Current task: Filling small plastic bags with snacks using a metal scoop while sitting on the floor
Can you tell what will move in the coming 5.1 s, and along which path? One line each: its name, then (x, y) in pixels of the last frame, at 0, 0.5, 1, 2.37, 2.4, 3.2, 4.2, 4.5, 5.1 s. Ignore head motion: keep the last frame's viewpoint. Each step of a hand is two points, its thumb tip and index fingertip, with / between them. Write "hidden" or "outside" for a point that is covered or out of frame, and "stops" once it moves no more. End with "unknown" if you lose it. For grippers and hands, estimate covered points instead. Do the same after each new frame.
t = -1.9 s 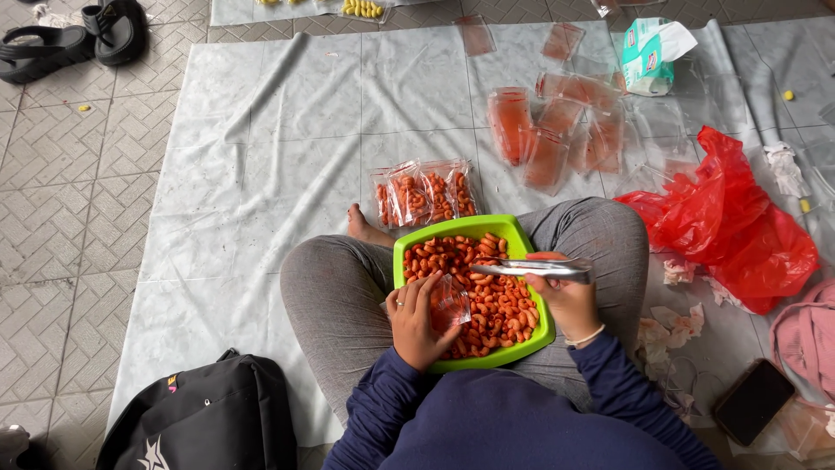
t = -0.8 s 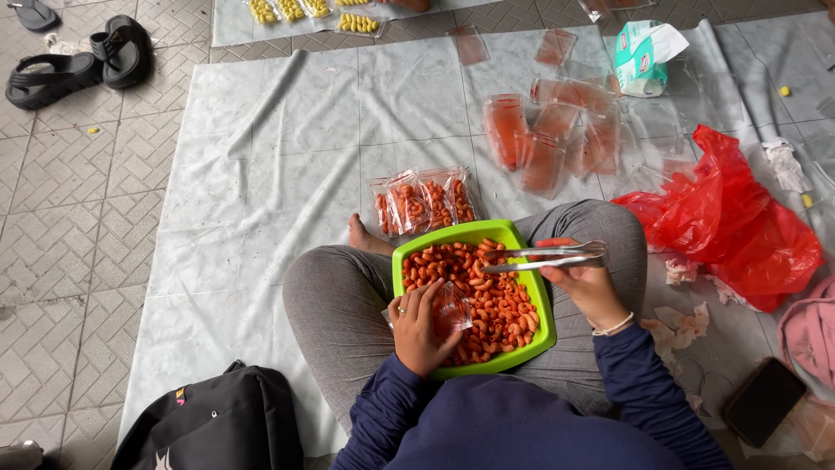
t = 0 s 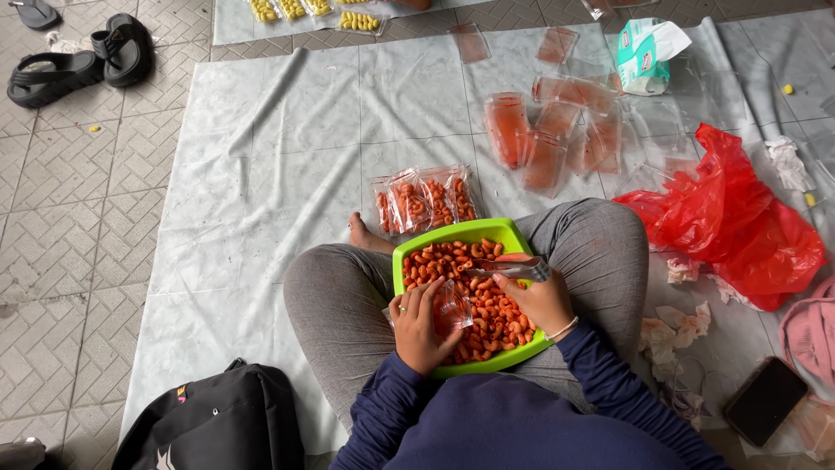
metal tongs: (511, 268) (526, 278) (510, 291) (559, 360) (555, 360) (500, 360) (552, 288) (522, 299) (503, 327)
right hand: (491, 276)/(499, 262) (506, 284)/(512, 271) (493, 307)/(488, 289) (529, 377)/(525, 345) (527, 377)/(523, 346) (480, 370)/(479, 335) (531, 300)/(527, 277) (499, 314)/(499, 288) (478, 343)/(479, 310)

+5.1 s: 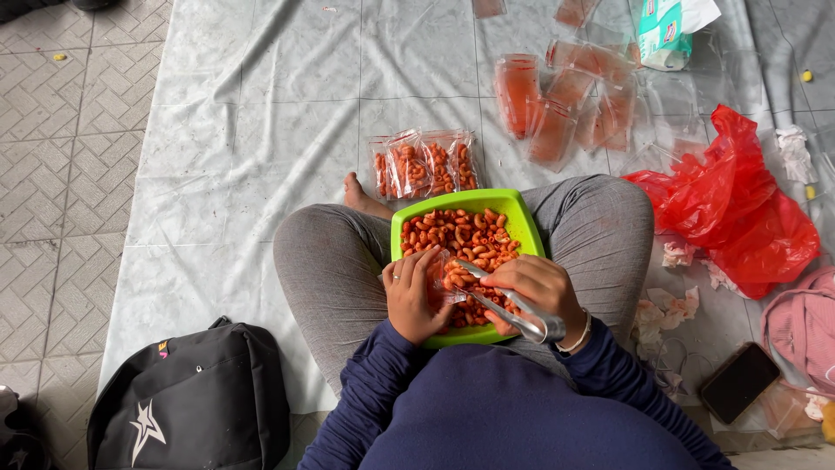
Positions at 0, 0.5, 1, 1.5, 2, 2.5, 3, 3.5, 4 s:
metal tongs: (506, 302) (532, 281) (523, 288) (518, 273) (539, 270) stops
small clear zip bag: (442, 281) (437, 282) (444, 292) (422, 277) (416, 287) (461, 314) (467, 309) (486, 302) (498, 308)
left hand: (452, 299)/(438, 249) (448, 294)/(429, 251) (457, 301)/(441, 253) (406, 254)/(391, 210) (391, 255)/(406, 233) (461, 289)/(469, 274) (482, 287)/(478, 285) (491, 284)/(486, 283) (475, 280)/(465, 288)
right hand: (480, 316)/(483, 283) (516, 306)/(508, 262) (499, 295)/(496, 276) (513, 295)/(515, 252) (566, 254)/(578, 226) (482, 277)/(483, 285) (488, 282)/(488, 283) (505, 277)/(508, 284) (526, 272)/(527, 273)

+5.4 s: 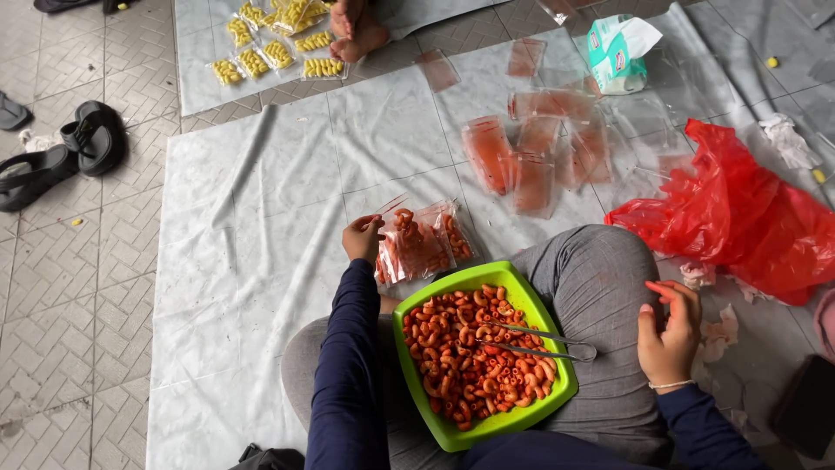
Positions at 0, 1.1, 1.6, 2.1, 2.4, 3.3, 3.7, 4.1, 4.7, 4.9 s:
small clear zip bag: (532, 184) (532, 184) (532, 184) (533, 171) (461, 269) (470, 390) (486, 395) (499, 394) (492, 370) (505, 375)
left hand: (378, 218)/(381, 219) (340, 248)/(350, 222) (386, 241)/(389, 231) (391, 245)/(395, 234) (482, 293)/(409, 249) (506, 385)/(425, 345) (513, 400)/(460, 348) (521, 413)/(502, 365) (512, 406)/(494, 405) (526, 414)/(500, 393)
right hand: (649, 307)/(651, 285) (575, 217)/(584, 214) (533, 187)/(571, 168) (541, 168)/(546, 162) (498, 263)/(496, 263) (506, 415)/(495, 388) (508, 381)/(489, 376) (503, 397)/(506, 405) (519, 364)/(524, 375) (524, 363)/(532, 379)

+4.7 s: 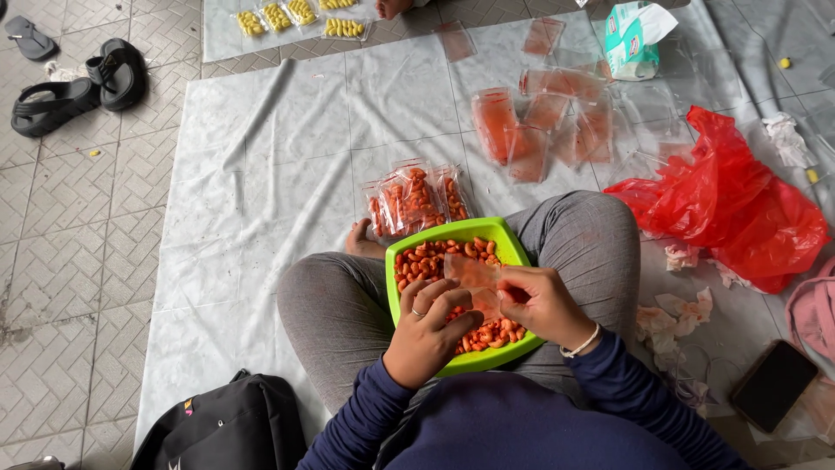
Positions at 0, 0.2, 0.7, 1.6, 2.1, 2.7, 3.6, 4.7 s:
small clear zip bag: (474, 283) (484, 288) (478, 313) (476, 334) (469, 307) (463, 311) (445, 316) (417, 309)
left hand: (488, 320)/(472, 319) (499, 328)/(478, 307) (498, 326)/(468, 300) (450, 308)/(442, 296) (429, 299)/(426, 281) (440, 311)/(444, 287) (481, 322)/(430, 275) (432, 319)/(408, 275)
right hand: (500, 292)/(503, 301) (504, 288)/(510, 304) (502, 294)/(505, 304) (507, 303)/(500, 305) (499, 302)/(497, 302) (479, 316)/(484, 316) (461, 339)/(454, 312) (578, 290)/(576, 271)

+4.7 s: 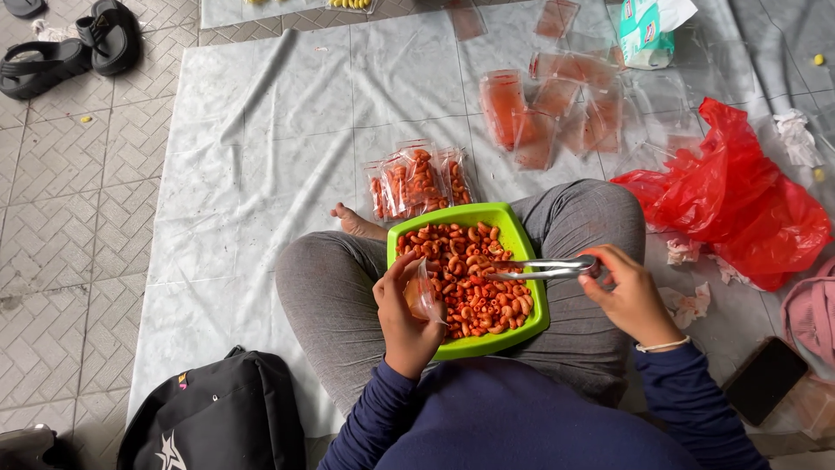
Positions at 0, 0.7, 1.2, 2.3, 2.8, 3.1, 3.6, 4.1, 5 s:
metal tongs: (545, 269) (541, 265) (522, 273) (496, 284) (511, 286) (515, 305) (505, 306) (509, 304) (575, 254)
small clear zip bag: (419, 291) (456, 303) (473, 309) (471, 297) (459, 290) (474, 297) (475, 299) (470, 294) (423, 278)
left hand: (433, 302)/(412, 257) (495, 330)/(447, 249) (472, 300)/(473, 253) (499, 306)/(460, 250) (482, 305)/(459, 266) (501, 329)/(478, 265) (502, 327)/(479, 261) (497, 310)/(474, 249) (440, 287)/(423, 248)
right hand: (580, 279)/(579, 260) (604, 260)/(591, 245) (549, 271)/(545, 262) (491, 293)/(496, 272) (533, 289)/(525, 266) (516, 311)/(501, 283) (507, 316)/(499, 291) (495, 323)/(494, 285) (600, 245)/(605, 225)

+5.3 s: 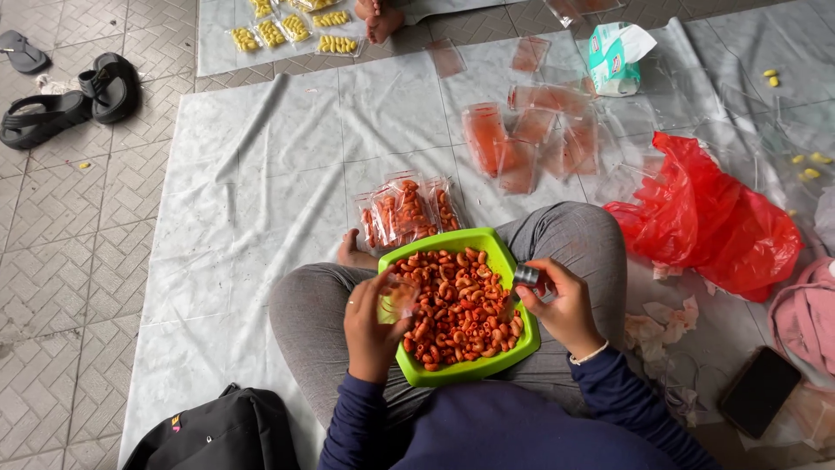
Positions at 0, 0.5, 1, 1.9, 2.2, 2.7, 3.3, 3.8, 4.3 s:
metal tongs: (521, 286) (523, 284) (502, 289) (500, 304) (471, 326) (479, 301) (488, 307) (502, 303) (477, 308)
small clear zip bag: (395, 299) (385, 312) (414, 322) (420, 320) stops
left hand: (422, 303)/(391, 267) (410, 316)/(374, 285) (435, 341)/(405, 296) (442, 337)/(414, 294) (442, 342)/(416, 294) (443, 334)/(418, 295) (438, 330)/(415, 293) (442, 331)/(416, 294) (444, 332)/(419, 296)
right hand: (517, 289)/(524, 273) (522, 293)/(527, 275) (493, 302)/(500, 281) (495, 317)/(497, 293) (459, 341)/(456, 314) (479, 319)/(476, 287) (477, 319)/(483, 296) (488, 315)/(496, 293) (474, 324)/(474, 301)

